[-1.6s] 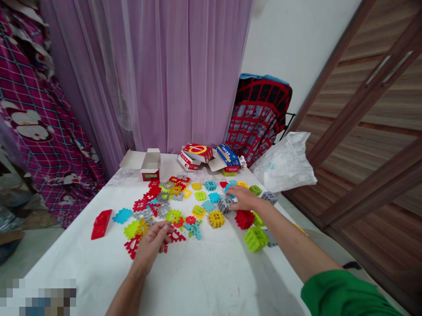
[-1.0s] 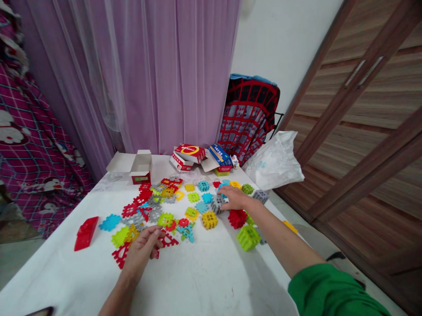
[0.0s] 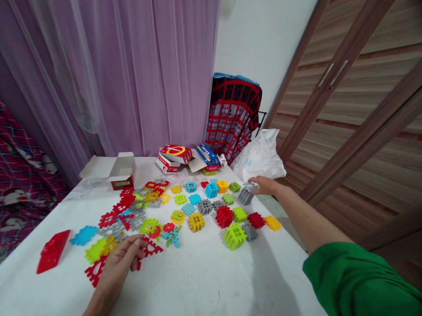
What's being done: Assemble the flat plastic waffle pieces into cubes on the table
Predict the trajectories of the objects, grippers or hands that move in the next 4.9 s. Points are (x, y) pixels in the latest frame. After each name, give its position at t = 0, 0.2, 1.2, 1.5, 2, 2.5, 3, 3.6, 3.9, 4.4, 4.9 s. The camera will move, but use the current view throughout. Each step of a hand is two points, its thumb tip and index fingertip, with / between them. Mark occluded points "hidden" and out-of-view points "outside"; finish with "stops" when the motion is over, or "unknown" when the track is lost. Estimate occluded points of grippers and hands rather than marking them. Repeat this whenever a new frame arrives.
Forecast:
left hand: (142, 240)/(144, 238) (143, 240)/(143, 238) (144, 240)/(143, 239) (145, 239)/(144, 239) (144, 240)/(144, 238) (134, 239)/(138, 238) (138, 238)/(139, 239) (132, 244)/(131, 242) (147, 238)/(150, 226) (147, 224)/(146, 228) (147, 228)/(142, 233)
right hand: (253, 193)/(247, 183) (253, 195)/(246, 185) (254, 195)/(244, 186) (257, 190)/(246, 180) (240, 173)/(231, 166) (171, 220)/(162, 217) (158, 237)/(148, 238) (165, 229)/(157, 230) (168, 225)/(161, 225) (166, 226)/(159, 226) (162, 224)/(158, 221)

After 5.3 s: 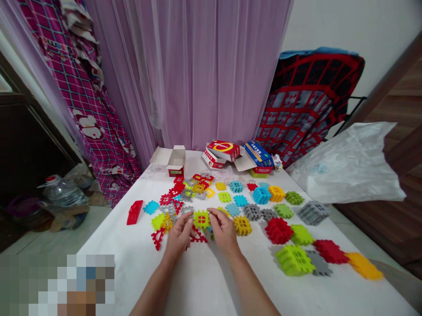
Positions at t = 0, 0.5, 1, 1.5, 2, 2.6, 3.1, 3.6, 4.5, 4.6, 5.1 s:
lime green waffle piece with window holes: (201, 219) (199, 221) (199, 220) (203, 217) (227, 194) (225, 195) stops
right hand: (211, 215)/(205, 211) (206, 220)/(203, 211) (202, 228)/(200, 212) (205, 225)/(205, 209) (232, 201)/(226, 187) (227, 204)/(224, 190) (227, 204)/(224, 190) (227, 204)/(222, 190) (225, 203)/(223, 191) (224, 203)/(223, 190) (227, 199)/(224, 186)

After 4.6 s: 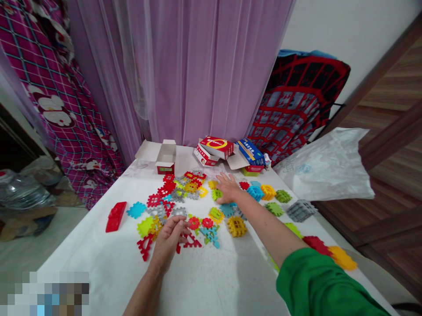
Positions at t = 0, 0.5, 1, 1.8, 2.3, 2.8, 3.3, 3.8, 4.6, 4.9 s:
yellow waffle piece with window holes: (191, 186) (191, 186) (191, 186) (191, 186) (191, 186) (191, 186) (188, 187) (215, 181) (196, 220) (196, 226)
left hand: (185, 220)/(185, 219) (185, 219)/(184, 219) (184, 219)/(185, 219) (184, 219)/(184, 218) (185, 219)/(185, 219) (180, 218)/(182, 219) (181, 218)/(182, 217) (183, 218)/(184, 217) (192, 225)/(191, 221) (190, 224)/(189, 225)
right hand: (217, 203)/(216, 189) (221, 199)/(217, 185) (229, 190)/(223, 191) (230, 197)/(225, 199) (227, 191)/(223, 194) (205, 194)/(199, 192) (189, 193)/(189, 189) (215, 182)/(214, 182) (198, 223)/(198, 226) (203, 223)/(197, 220)

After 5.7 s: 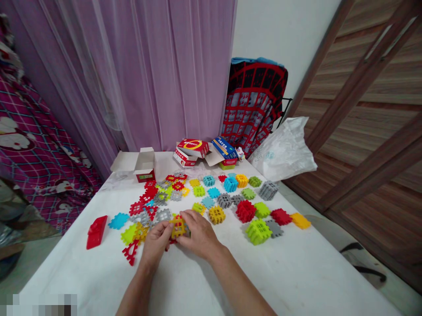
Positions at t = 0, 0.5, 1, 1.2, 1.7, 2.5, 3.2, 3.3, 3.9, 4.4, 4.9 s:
yellow waffle piece with window holes: (177, 226) (178, 229) (177, 231) (178, 231) (178, 230) (179, 230) (179, 230) (179, 230) (220, 204) (218, 211) (217, 212)
right hand: (179, 238)/(177, 215) (182, 240)/(181, 216) (222, 223)/(209, 204) (221, 223)/(207, 204) (219, 222)/(207, 206) (205, 221)/(197, 208) (180, 242)/(179, 223) (180, 242)/(180, 224) (223, 215)/(216, 199) (222, 222)/(214, 205) (222, 223)/(214, 206)

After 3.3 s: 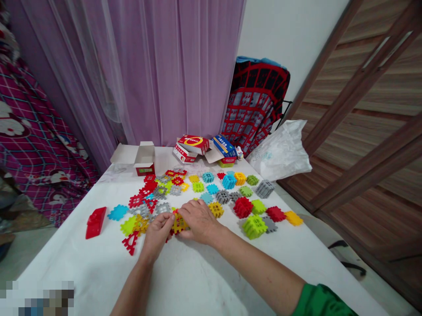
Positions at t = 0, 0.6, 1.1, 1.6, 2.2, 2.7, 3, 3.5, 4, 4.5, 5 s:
yellow waffle piece with window holes: (179, 222) (219, 200) (216, 207) stops
stack of lime green waffle pieces: (254, 227) (254, 227) (254, 227) (254, 227) (254, 227) (254, 227) (254, 227) (254, 227) (263, 227) (260, 227) (257, 226)
left hand: (176, 215)/(174, 220) (173, 213)/(174, 217) (174, 213)/(174, 217) (174, 213)/(174, 217) (175, 213)/(174, 217) (175, 214)/(174, 217) (175, 214)/(174, 217) (175, 213)/(174, 216) (182, 222)/(181, 224) (180, 240)/(177, 238) (181, 241)/(177, 239)
right hand: (179, 234)/(179, 217) (221, 210)/(215, 194) (220, 216)/(212, 200) (220, 218)/(212, 202) (220, 216)/(212, 200) (245, 196)/(245, 193) (242, 203)/(236, 193) (262, 206)/(261, 200) (250, 232)/(270, 214) (248, 232)/(265, 213) (248, 231)/(265, 212)

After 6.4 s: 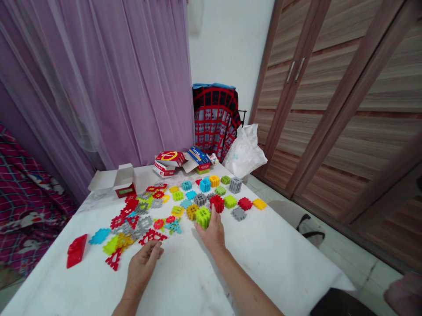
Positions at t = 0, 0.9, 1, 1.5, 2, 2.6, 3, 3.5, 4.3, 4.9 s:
lime green waffle piece: (230, 201) (229, 202) (230, 201) hidden hidden hidden (221, 190) stops
right hand: (199, 223)/(213, 204) (233, 203)/(231, 199) (231, 201)/(228, 198) (221, 209)/(208, 195) (223, 211)/(206, 199) (216, 213)/(205, 203) (220, 196)/(215, 183) (228, 208)/(229, 195) (224, 213)/(224, 197) (223, 214)/(224, 200)

